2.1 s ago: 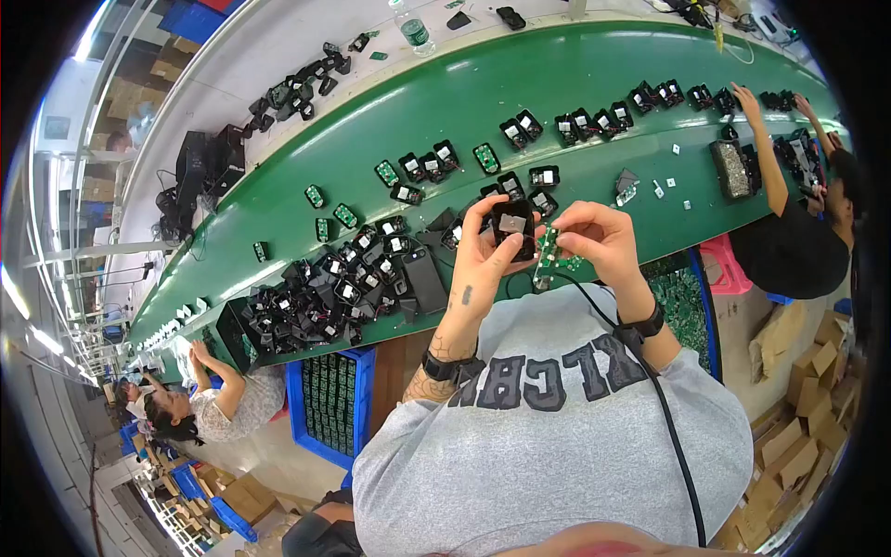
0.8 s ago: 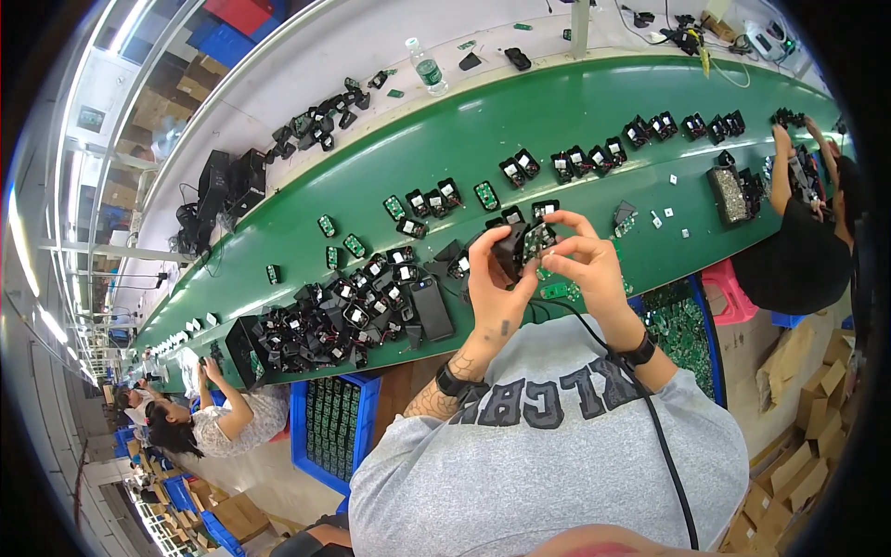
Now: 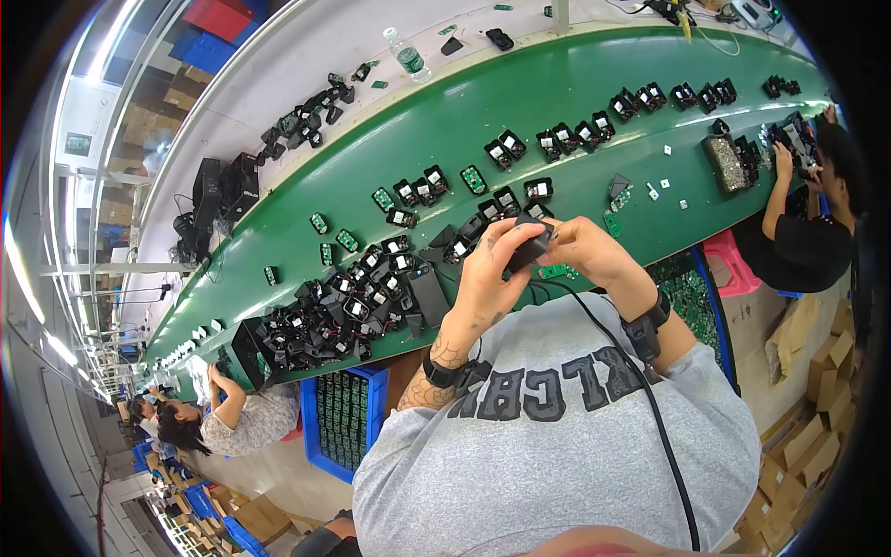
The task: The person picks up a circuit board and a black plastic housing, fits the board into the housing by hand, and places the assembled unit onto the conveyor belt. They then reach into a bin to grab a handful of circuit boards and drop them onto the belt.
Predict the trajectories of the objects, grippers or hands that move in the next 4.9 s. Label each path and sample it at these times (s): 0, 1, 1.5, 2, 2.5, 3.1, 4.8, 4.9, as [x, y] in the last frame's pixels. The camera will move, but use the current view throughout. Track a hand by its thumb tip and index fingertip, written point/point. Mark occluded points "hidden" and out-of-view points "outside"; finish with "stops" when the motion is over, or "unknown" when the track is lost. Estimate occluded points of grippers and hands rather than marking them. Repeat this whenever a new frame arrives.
black plastic housing: [526, 244] [529, 234] [538, 238] [553, 240] [542, 237] [552, 229] [573, 210] [573, 213]
green circuit board: [548, 234] [546, 234] [554, 235] [573, 237] [559, 233] [559, 226] [572, 206] [574, 208]
left hand: [522, 264]/[531, 227] [540, 256]/[525, 212] [538, 256]/[542, 215] [537, 260]/[552, 224] [545, 257]/[542, 215] [553, 250]/[535, 207] [570, 230]/[560, 191] [562, 230]/[556, 198]
right hand: [539, 263]/[531, 255] [552, 254]/[539, 250] [556, 255]/[546, 252] [567, 250]/[555, 250] [555, 252]/[567, 238] [567, 265]/[562, 228] [565, 220]/[557, 184] [559, 225]/[550, 191]

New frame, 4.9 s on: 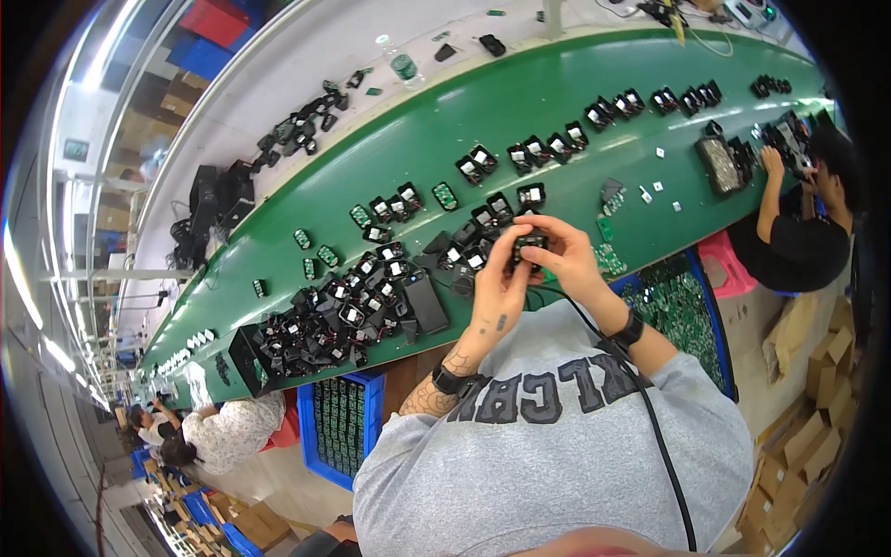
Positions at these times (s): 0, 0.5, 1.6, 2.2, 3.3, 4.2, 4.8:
black plastic housing: [529, 252] [400, 249] [341, 222] stops
green circuit board: [530, 246] [400, 246] [340, 221] stops
black plastic housing: [377, 234] [377, 234] [361, 234] [472, 240] [506, 237] [531, 234] [539, 235]
green circuit board: [606, 228] [604, 228] [584, 201] [528, 242] [522, 229] [543, 239] [547, 239]
left hand: [527, 260]/[522, 228] [408, 257]/[389, 238] [364, 235]/[356, 231] [488, 249]/[476, 216] [527, 253]/[495, 205] [530, 262]/[528, 216] [533, 265]/[539, 222]
right hand: [523, 256]/[516, 221] [600, 236]/[608, 228] [592, 198]/[591, 188] [530, 231]/[523, 221] [537, 247]/[536, 235] [544, 262]/[533, 260] [548, 260]/[540, 252]

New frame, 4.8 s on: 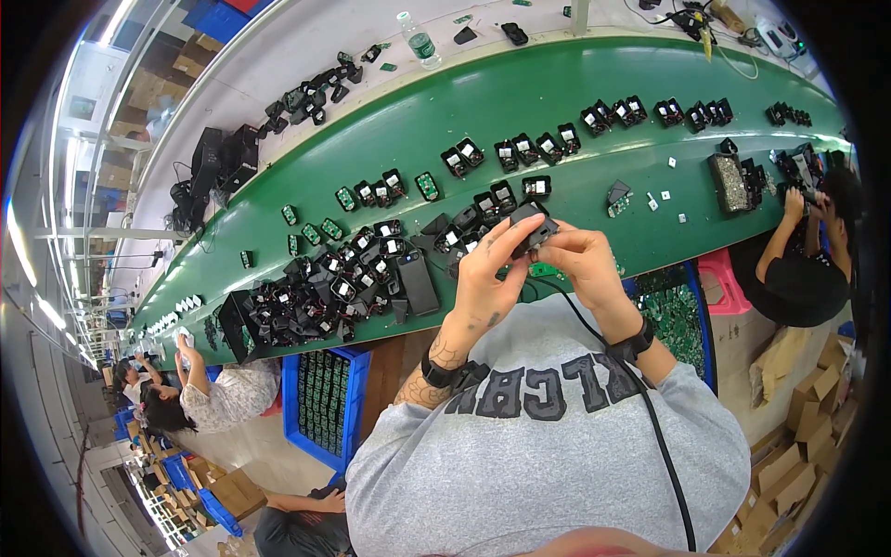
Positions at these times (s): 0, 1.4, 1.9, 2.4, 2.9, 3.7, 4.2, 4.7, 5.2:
black plastic housing: [530, 228] [536, 240] [546, 239] [542, 233] [564, 224] [560, 198] [537, 186] [396, 154] [408, 163]
green circuit board: [543, 237] [558, 230] [544, 236] [542, 231] [564, 223] [559, 197] [536, 185] [396, 153] [408, 161]
green circuit board: hidden hidden hidden hidden hidden hidden hidden [603, 267] [622, 261]
left hand: [525, 261]/[534, 218] [542, 249]/[535, 206] [541, 254]/[532, 201] [546, 250]/[534, 202] [546, 251]/[533, 202] [537, 228]/[529, 190] [529, 215]/[521, 187] [407, 166]/[396, 154] [352, 191]/[341, 188]
right hand: [540, 257]/[533, 248] [557, 272]/[558, 231] [556, 269]/[548, 244] [553, 266]/[553, 230] [542, 236]/[539, 205] [539, 218]/[538, 197] [532, 208]/[531, 188] [610, 278]/[612, 257] [629, 251]/[632, 247]

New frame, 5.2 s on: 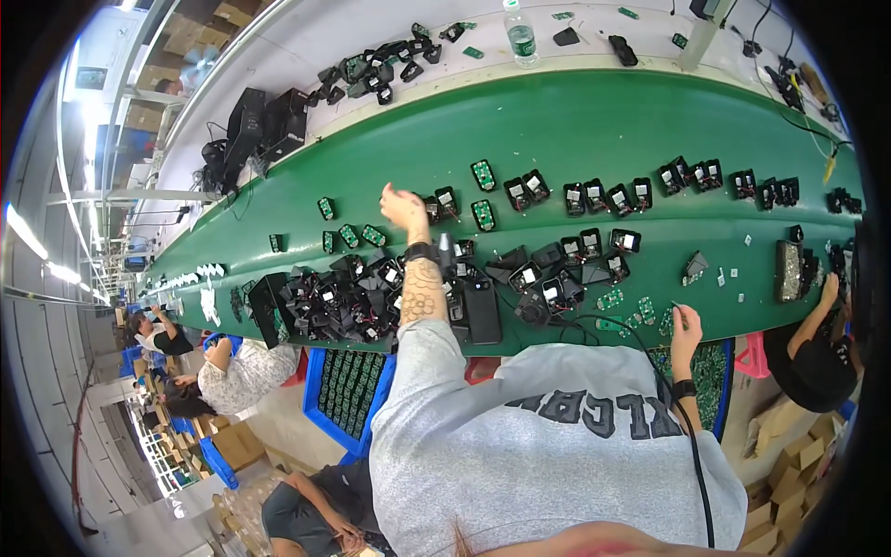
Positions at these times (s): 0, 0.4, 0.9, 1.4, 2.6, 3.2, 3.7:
black plastic housing: [417, 205] [414, 203] [570, 286] [647, 354] [668, 368] [666, 353] [638, 354]
green circuit board: [668, 320] [674, 278] [656, 292] [647, 326] [654, 326] [655, 314] [647, 327]
left hand: [408, 187]/[396, 181] [413, 205]/[404, 201] [548, 277]/[546, 239] [638, 349]/[637, 303] [648, 357]/[662, 323] [654, 354]/[653, 298] [643, 352]/[627, 290]
right hand: [677, 313]/[680, 308] [683, 281]/[679, 274] [666, 294]/[662, 289] [665, 326]/[654, 300] [663, 319]/[659, 305] [651, 328]/[661, 309] [651, 352]/[659, 338]

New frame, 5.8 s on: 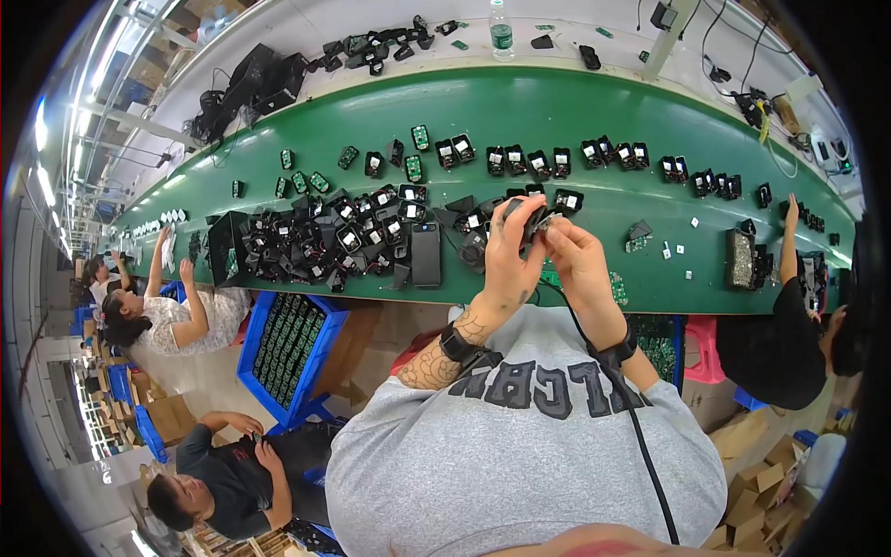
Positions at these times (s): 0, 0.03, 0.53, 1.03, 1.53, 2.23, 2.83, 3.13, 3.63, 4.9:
black plastic housing: [529, 223] [528, 222] [539, 217] [544, 224] [534, 236] [536, 252] [541, 234] [541, 230] [539, 233] [559, 246]
green circuit board: [548, 221] [549, 221] [566, 213] [571, 219] [542, 235] [549, 252] [552, 239] [551, 236] [558, 236] [577, 245]
left hand: [540, 237]/[537, 198] [539, 236]/[537, 198] [547, 241]/[553, 205] [552, 249]/[554, 211] [543, 255]/[540, 210] [544, 273]/[554, 220] [548, 255]/[547, 205] [549, 251]/[549, 201] [547, 247]/[553, 204] [564, 263]/[579, 223]
right hand: [549, 235]/[542, 232] [549, 235]/[542, 231] [562, 230]/[552, 223] [568, 232]/[562, 224] [547, 251]/[559, 247] [552, 270]/[559, 247] [557, 264]/[564, 249] [558, 258]/[559, 251] [561, 252]/[560, 256] [574, 261]/[576, 264]

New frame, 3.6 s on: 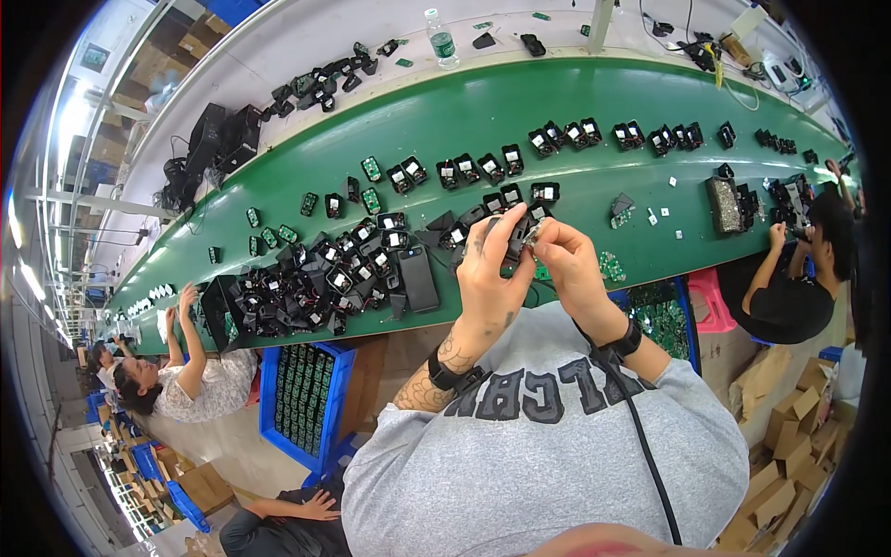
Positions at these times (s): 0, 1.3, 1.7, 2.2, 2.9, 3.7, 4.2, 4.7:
black plastic housing: [512, 238] [528, 246] [531, 248] [537, 253] [541, 255] [557, 244] [572, 244] [567, 240]
green circuit board: [532, 235] [547, 240] [548, 243] [552, 250] [563, 251] [559, 242] [573, 241] [567, 235]
left hand: [524, 249]/[519, 208] [543, 260]/[547, 219] [549, 258]/[553, 217] [558, 269]/[562, 225] [561, 267]/[551, 224] [562, 255]/[556, 205] [576, 253]/[580, 218] [573, 244]/[576, 216]
right hand: [538, 251]/[538, 255] [553, 255]/[555, 258] [558, 257]/[559, 256] [563, 265]/[569, 257] [572, 285]/[573, 240] [575, 274]/[574, 245] [578, 244]/[571, 209] [565, 236]/[558, 215]

